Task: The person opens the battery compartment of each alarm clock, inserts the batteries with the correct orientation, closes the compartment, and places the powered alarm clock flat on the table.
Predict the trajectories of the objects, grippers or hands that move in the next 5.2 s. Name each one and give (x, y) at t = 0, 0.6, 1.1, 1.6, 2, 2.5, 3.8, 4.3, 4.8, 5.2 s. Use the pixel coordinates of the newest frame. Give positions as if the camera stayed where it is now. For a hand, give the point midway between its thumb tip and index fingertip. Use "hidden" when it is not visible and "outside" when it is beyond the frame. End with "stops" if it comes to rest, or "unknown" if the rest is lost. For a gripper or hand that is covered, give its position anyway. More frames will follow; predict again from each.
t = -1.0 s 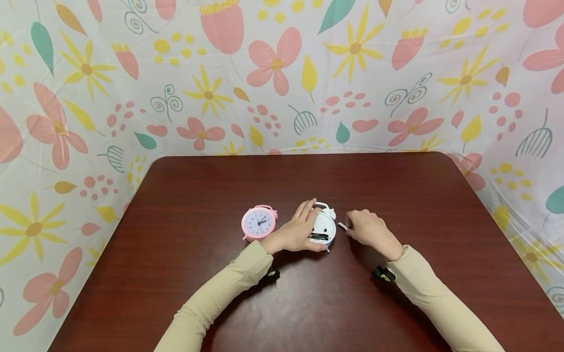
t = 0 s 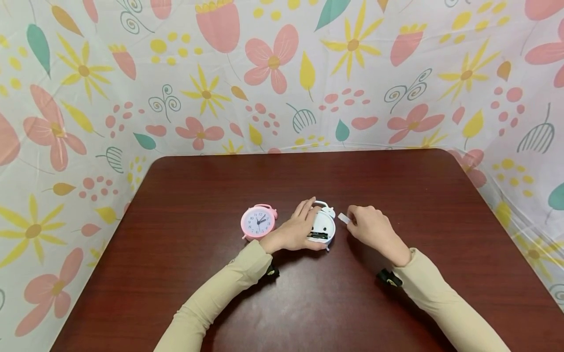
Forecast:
white battery cover: (345, 219) (332, 226) (321, 229) (311, 233) (309, 232) (309, 233) (309, 233) (309, 234) (310, 236) hidden
right hand: (360, 222) (344, 230) (335, 241) (327, 241) (327, 240) (329, 239) (328, 239) (327, 239) (326, 236) (327, 230)

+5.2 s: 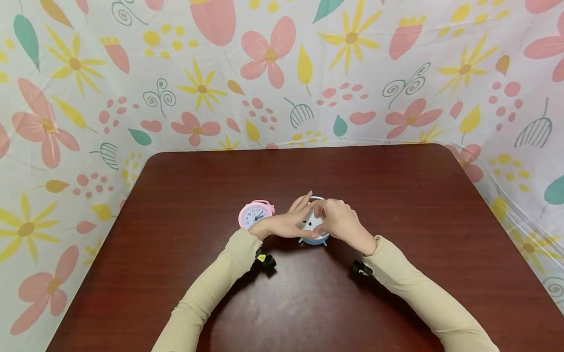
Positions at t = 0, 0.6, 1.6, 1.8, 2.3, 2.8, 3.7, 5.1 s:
blue alarm clock with white back: (314, 223) (313, 222) (313, 222) (314, 222) (316, 222) (317, 221) (313, 209) (315, 204)
left hand: (327, 217) (324, 216) (325, 216) (326, 221) (327, 223) (327, 222) (324, 210) (325, 204)
right hand: (325, 226) (326, 213) (325, 212) (325, 212) (326, 213) (332, 217) (333, 207) (329, 207)

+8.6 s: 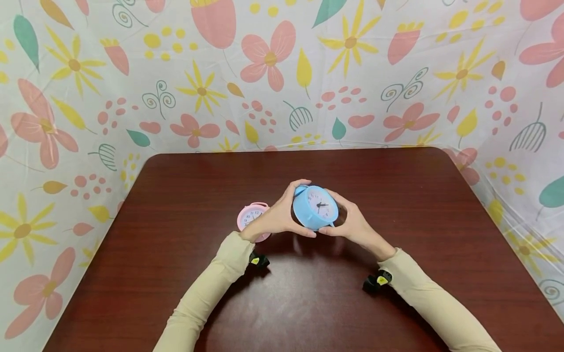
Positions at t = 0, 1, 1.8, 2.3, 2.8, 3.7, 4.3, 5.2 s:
blue alarm clock with white back: (316, 207) (316, 214) (316, 216) (317, 216) (317, 219) stops
left hand: (321, 207) (325, 217) (325, 219) (325, 219) (323, 222) stops
right hand: (329, 209) (329, 218) (329, 218) (330, 218) (328, 220) stops

